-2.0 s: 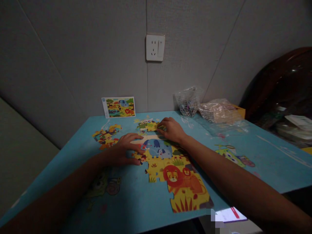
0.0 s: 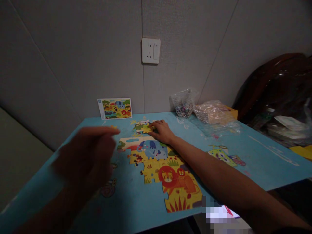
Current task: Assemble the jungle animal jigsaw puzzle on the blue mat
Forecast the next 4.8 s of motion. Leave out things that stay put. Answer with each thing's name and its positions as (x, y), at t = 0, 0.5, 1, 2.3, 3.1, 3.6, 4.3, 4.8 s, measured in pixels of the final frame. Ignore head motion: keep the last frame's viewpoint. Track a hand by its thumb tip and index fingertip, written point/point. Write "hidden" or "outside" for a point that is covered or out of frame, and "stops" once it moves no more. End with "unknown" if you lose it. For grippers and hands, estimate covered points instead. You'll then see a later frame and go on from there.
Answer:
yellow puzzle piece with a light green patch: (146, 129) (148, 129) (148, 127) (141, 135) (138, 134) (129, 126) (126, 127) (125, 126)
right hand: (149, 133)/(149, 128) (149, 133)/(150, 125) (149, 132)/(150, 123) (143, 143)/(143, 128) (152, 127)/(151, 122) (155, 129)/(157, 122) (152, 130)/(154, 125) (154, 131)/(156, 121)

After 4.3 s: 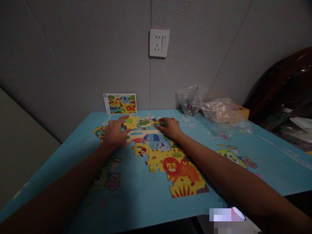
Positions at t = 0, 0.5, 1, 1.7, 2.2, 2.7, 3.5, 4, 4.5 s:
yellow puzzle piece with a blue figure: (155, 122) (155, 122) (155, 122) (156, 122) (153, 118) (144, 127) (144, 130) (144, 137) (144, 164)
left hand: (129, 128)/(128, 117) (128, 127)/(127, 117) (129, 127)/(128, 118) (131, 127)/(129, 119) (138, 132)/(133, 116) (140, 135)/(140, 121) (140, 137)/(141, 122) (139, 143)/(141, 130) (135, 180)/(143, 154)
right hand: (156, 126)/(159, 121) (159, 127)/(161, 118) (156, 126)/(159, 119) (159, 126)/(158, 120) (155, 125)/(157, 117) (147, 137)/(146, 122) (148, 137)/(144, 122) (148, 142)/(145, 129) (151, 134)/(148, 131)

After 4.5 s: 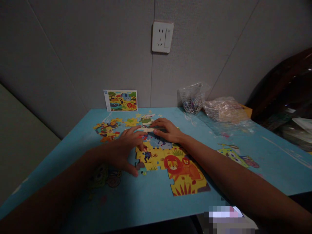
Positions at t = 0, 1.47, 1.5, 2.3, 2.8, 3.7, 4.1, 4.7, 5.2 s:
left hand: (135, 177)/(144, 152) (136, 181)/(146, 155) (136, 181)/(146, 155) (136, 182)/(146, 156) (136, 180)/(147, 156) (136, 180)/(146, 155) (136, 180)/(147, 155) (143, 169)/(147, 155) (148, 152)/(146, 152)
right hand: (152, 132)/(149, 129) (152, 133)/(149, 130) (152, 133)/(149, 130) (152, 133)/(149, 130) (151, 133)/(149, 130) (154, 135)/(150, 131) (154, 135)/(150, 131) (154, 135)/(150, 130) (151, 124)/(150, 114)

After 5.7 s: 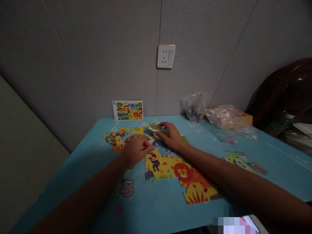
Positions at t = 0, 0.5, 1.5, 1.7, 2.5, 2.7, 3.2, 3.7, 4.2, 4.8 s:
cream puzzle piece with a green tree: (155, 128) (152, 140) (153, 136) (152, 137) (130, 134) (133, 140) (138, 141) stops
left hand: (153, 149)/(149, 148) (147, 140)/(145, 140) (146, 137)/(148, 132) (146, 137)/(149, 133) (124, 130)/(129, 129) (127, 135)/(131, 133) (123, 141)/(130, 134) (134, 147)/(137, 142) (128, 148)/(135, 143) (135, 149)/(140, 146)
right hand: (157, 134)/(158, 128) (153, 145)/(155, 133) (161, 140)/(162, 142) (162, 139)/(164, 144) (158, 178)/(147, 166) (161, 177)/(147, 167) (170, 183)/(152, 168) (167, 178)/(153, 168) (167, 178)/(153, 168) (170, 134)/(168, 129)

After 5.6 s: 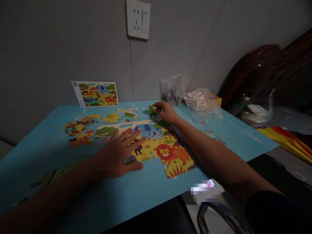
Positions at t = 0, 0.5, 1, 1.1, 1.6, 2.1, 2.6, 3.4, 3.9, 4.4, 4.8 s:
green and yellow puzzle piece: (153, 110) (152, 116) (134, 128) (132, 125) (126, 128) (121, 130) (119, 126) (120, 126) (97, 122) (69, 106) (83, 113)
left hand: (141, 162)/(145, 139) (125, 138)/(120, 124) (127, 135)/(128, 118) (127, 135)/(128, 118) (128, 135)/(131, 118) (125, 137)/(129, 117) (125, 136)/(125, 118) (122, 133)/(121, 115) (105, 131)/(100, 114) (86, 110)/(66, 104) (97, 114)/(81, 108)
right hand: (154, 111)/(151, 107) (150, 115)/(146, 110) (132, 131)/(130, 123) (133, 132)/(131, 124) (135, 131)/(134, 124) (133, 130)/(131, 124) (132, 128)/(128, 121) (134, 126)/(129, 117) (140, 122)/(137, 118) (142, 121)/(138, 119) (144, 119)/(140, 118)

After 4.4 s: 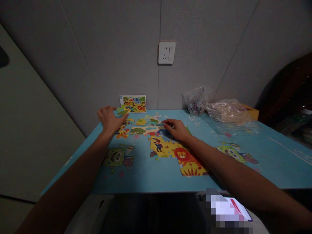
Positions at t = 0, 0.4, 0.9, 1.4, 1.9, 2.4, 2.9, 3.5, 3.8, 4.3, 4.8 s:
green and yellow puzzle piece: (122, 111) (130, 115) (137, 120) (131, 116) (152, 129) (154, 135) (156, 145) (157, 168) stops
left hand: (128, 114)/(118, 110) (133, 117)/(125, 113) (139, 124)/(132, 114) (134, 121)/(127, 112) (152, 137)/(151, 123) (149, 135)/(154, 128) (152, 142)/(153, 141) (153, 164)/(154, 157) (152, 164)/(153, 158) stops
right hand: (164, 125)/(161, 123) (166, 124)/(163, 123) (171, 121)/(168, 121) (169, 122)/(167, 121) (159, 128)/(160, 130) (155, 135)/(163, 138) (158, 141)/(162, 142) (162, 161)/(167, 157) (161, 162)/(167, 155) stops

